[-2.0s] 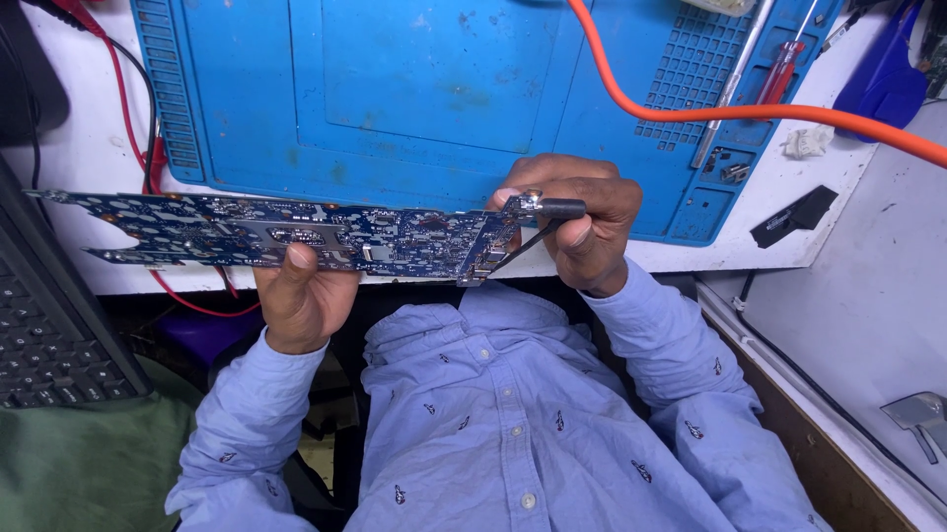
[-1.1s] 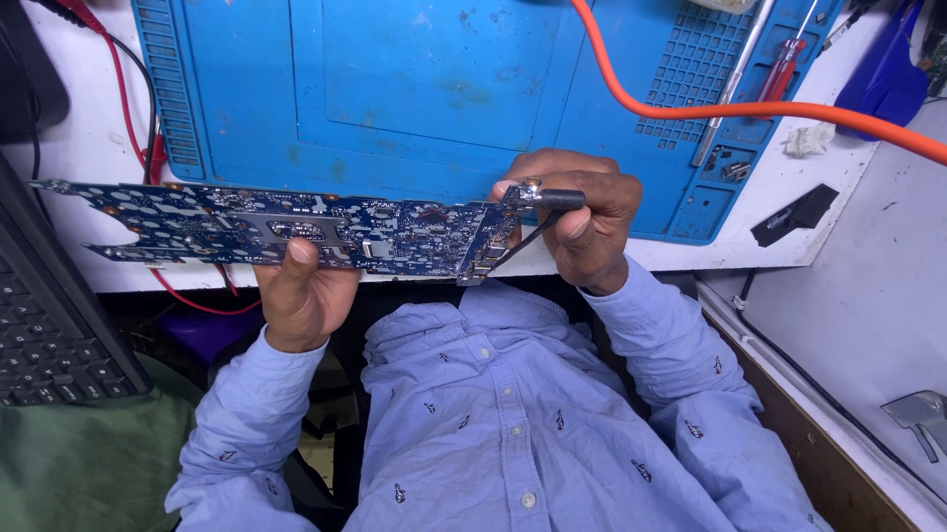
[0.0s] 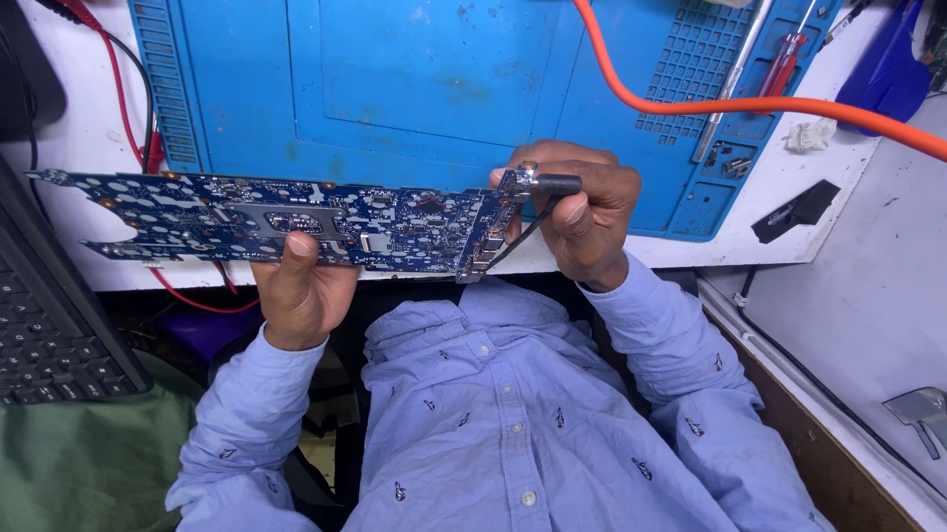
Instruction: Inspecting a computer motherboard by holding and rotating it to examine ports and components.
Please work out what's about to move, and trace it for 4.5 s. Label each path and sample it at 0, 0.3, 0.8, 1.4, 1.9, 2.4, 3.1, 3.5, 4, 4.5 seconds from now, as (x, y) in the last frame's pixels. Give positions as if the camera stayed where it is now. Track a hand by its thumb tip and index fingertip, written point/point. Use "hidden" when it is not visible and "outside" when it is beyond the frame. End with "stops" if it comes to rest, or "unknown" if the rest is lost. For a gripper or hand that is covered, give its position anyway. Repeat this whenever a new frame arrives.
blue laptop motherboard: (294, 222) (294, 217) (293, 199) stops
black power plug with cable: (558, 185) (553, 171) (548, 129) stops
right hand: (578, 203)/(510, 186) (572, 192)/(510, 174) (563, 144)/(505, 144) (563, 144)/(509, 147) stops

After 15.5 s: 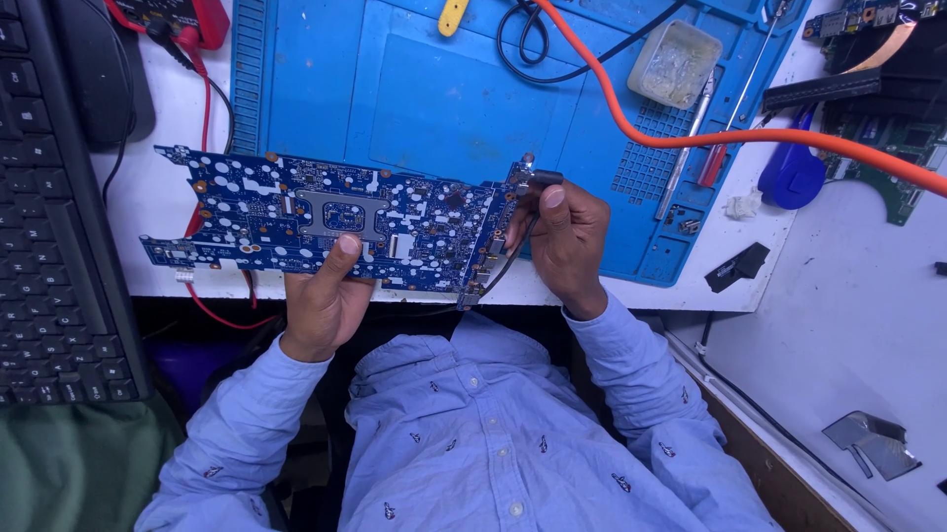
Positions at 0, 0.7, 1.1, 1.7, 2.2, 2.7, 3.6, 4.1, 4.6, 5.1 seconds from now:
left hand: (354, 245)/(319, 190) (354, 244)/(319, 188) (355, 244)/(320, 189) (356, 247)/(324, 191) (357, 251)/(327, 203) (356, 246)/(327, 198) (359, 254)/(334, 211) (354, 239)/(326, 183) stops
right hand: (556, 194)/(514, 193) (556, 194)/(514, 193) (556, 192)/(516, 190) (558, 187)/(520, 165) stops

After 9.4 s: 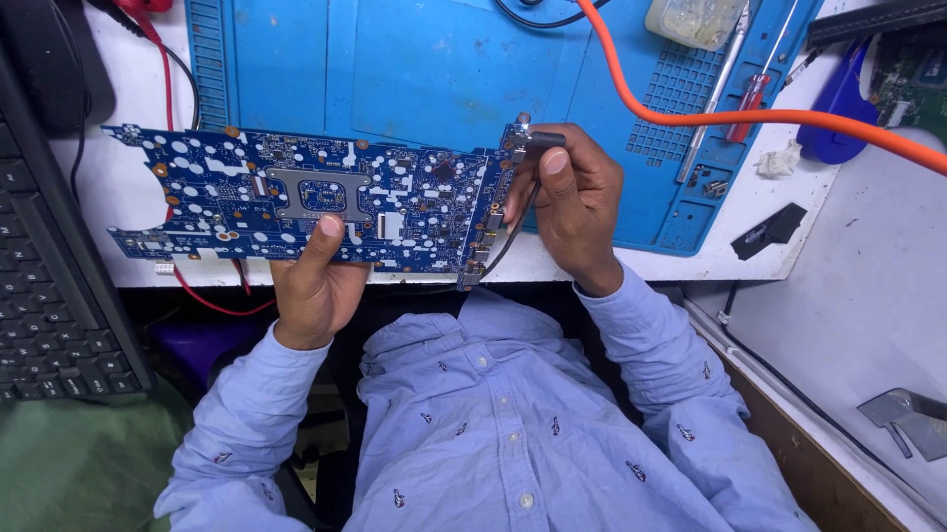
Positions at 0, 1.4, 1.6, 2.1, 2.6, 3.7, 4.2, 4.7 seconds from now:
left hand: (337, 221)/(302, 162) (337, 228)/(295, 169) (336, 231)/(297, 174) (340, 231)/(303, 177) (340, 226)/(299, 168) (339, 232)/(308, 179) (338, 240)/(316, 192) (333, 228)/(303, 173)

